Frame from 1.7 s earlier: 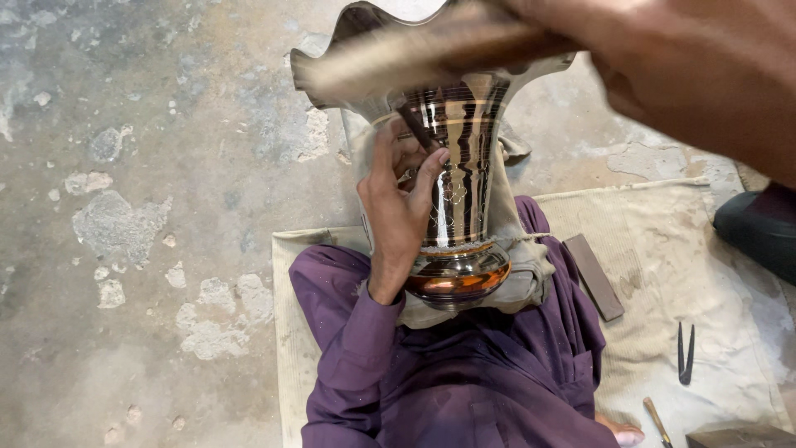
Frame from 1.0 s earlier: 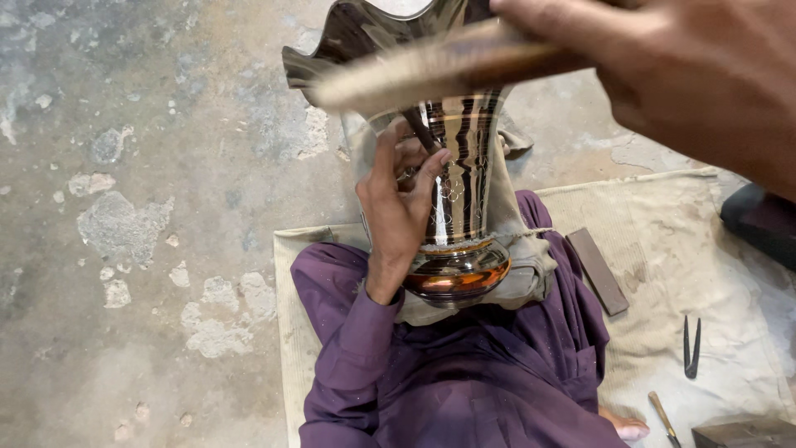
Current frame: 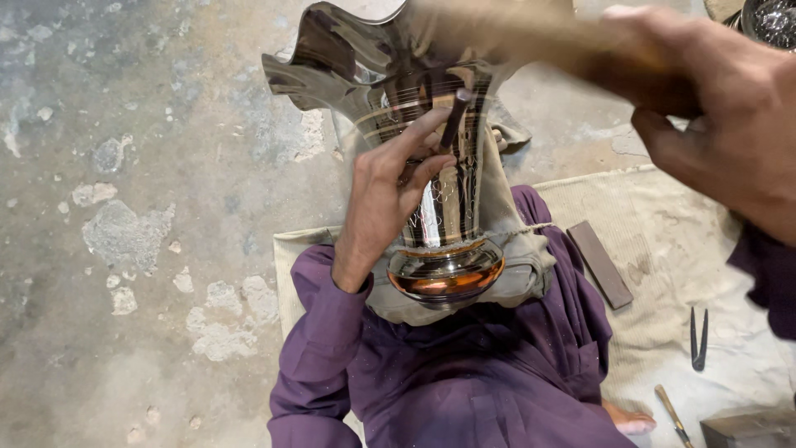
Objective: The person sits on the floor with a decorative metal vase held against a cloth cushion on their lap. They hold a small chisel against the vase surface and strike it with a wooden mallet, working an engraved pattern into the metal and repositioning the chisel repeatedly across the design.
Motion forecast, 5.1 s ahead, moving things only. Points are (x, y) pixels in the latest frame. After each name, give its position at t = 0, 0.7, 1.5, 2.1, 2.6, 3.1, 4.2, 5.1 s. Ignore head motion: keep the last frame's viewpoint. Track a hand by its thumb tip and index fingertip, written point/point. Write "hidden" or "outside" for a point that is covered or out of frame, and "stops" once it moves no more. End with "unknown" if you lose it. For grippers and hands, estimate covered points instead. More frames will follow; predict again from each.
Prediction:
wooden mallet stick: (572, 50) (619, 126) (633, 101) (578, 57) (547, 30) (495, 30) (487, 40) (532, 51)
small dark metal chisel: (454, 122) (494, 145) (450, 111) (466, 114) (454, 115) (437, 116) (424, 142) (457, 131)
left hand: (451, 162)/(452, 107) (463, 177)/(490, 137) (450, 152)/(448, 95) (458, 154)/(459, 96) (457, 146)/(449, 98) (450, 152)/(427, 108) (447, 162)/(415, 124) (459, 166)/(448, 119)
right hand: (631, 103)/(623, 37) (630, 159)/(645, 136) (645, 174)/(688, 105) (693, 95)/(675, 25) (664, 52)/outside (622, 44)/(576, 6) (579, 76)/(547, 18) (630, 90)/(606, 18)

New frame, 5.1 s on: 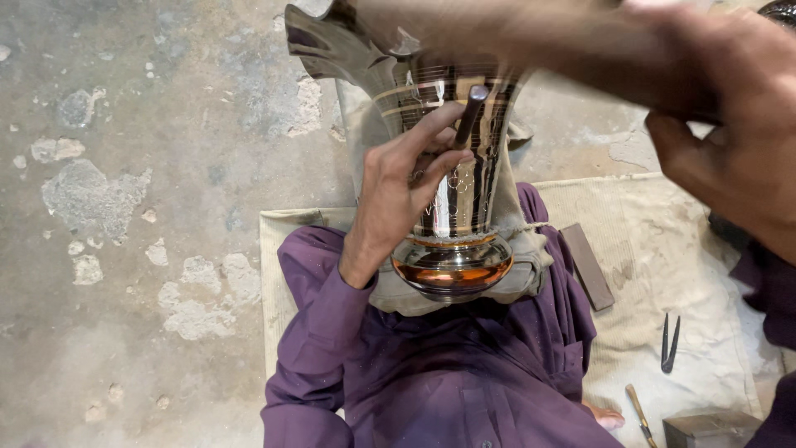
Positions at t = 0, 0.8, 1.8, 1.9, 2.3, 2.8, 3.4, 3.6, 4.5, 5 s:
wooden mallet stick: (560, 44) (736, 133) (669, 84) (686, 78) (573, 87) (561, 78) (529, 27) (492, 59) (481, 19) (521, 23)
small dark metal chisel: (469, 119) (512, 145) (497, 117) (497, 116) (488, 126) (481, 125) (454, 119) (441, 126) (425, 134) (450, 119)
left hand: (466, 157)/(462, 106) (476, 179)/(508, 132) (471, 156)/(493, 101) (473, 155)/(494, 100) (468, 160)/(485, 105) (469, 157)/(480, 103) (457, 155)/(444, 108) (453, 154)/(437, 114) (446, 157)/(419, 121) (461, 158)/(442, 109)
right hand: (651, 95)/(644, 16) (640, 173)/(673, 134) (662, 177)/(718, 102) (676, 152)/(742, 76) (680, 134)/(671, 62) (677, 111)/(665, 32) (655, 57)/outside (638, 46)/outside (592, 48)/(547, 7) (629, 73)/outside

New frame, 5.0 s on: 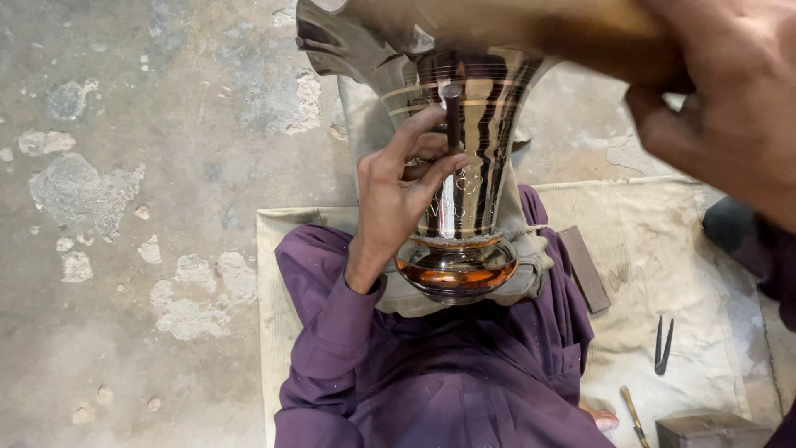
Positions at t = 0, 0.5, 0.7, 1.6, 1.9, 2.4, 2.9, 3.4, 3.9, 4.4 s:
wooden mallet stick: (529, 25) (736, 80) (740, 141) (586, 155) (759, 77) (753, 63) (748, 43) (744, 9) (522, 56) (458, 72)
small dark metal chisel: (453, 119) (508, 144) (517, 156) (481, 128) (483, 132) (496, 138) (473, 126) (459, 123) (450, 124) (428, 136)
left hand: (463, 159)/(446, 110) (483, 175)/(507, 126) (485, 185)/(519, 144) (462, 162)/(477, 111) (463, 168)/(477, 119) (472, 166)/(493, 122) (465, 160)/(468, 111) (463, 161)/(455, 112) (459, 154)/(441, 110) (449, 155)/(418, 123)
right hand: (634, 78)/(599, 2) (653, 145)/(666, 104) (652, 174)/(670, 149) (647, 203)/(641, 146) (700, 166)/(715, 83) (700, 130)/(688, 72) (696, 113)/(681, 61) (686, 78)/(654, 21) (658, 50)/(597, 0) (581, 42)/(509, 22)

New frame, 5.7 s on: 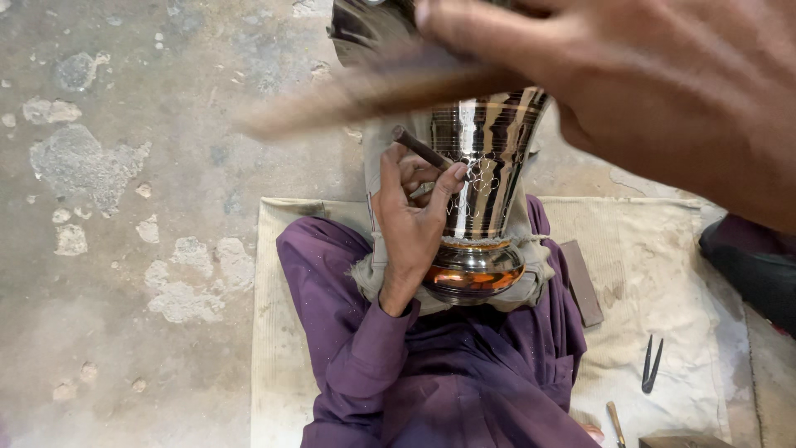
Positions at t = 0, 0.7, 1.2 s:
wooden mallet stick: (392, 87) (502, 69) (614, 128)
small dark metal chisel: (424, 151) (479, 138) (522, 160)
left hand: (455, 167)/(418, 141) (479, 172)/(476, 125) (493, 189)/(522, 143)
right hand: (560, 67)/(466, 23) (626, 91)/(594, 22) (656, 172)/(674, 123)

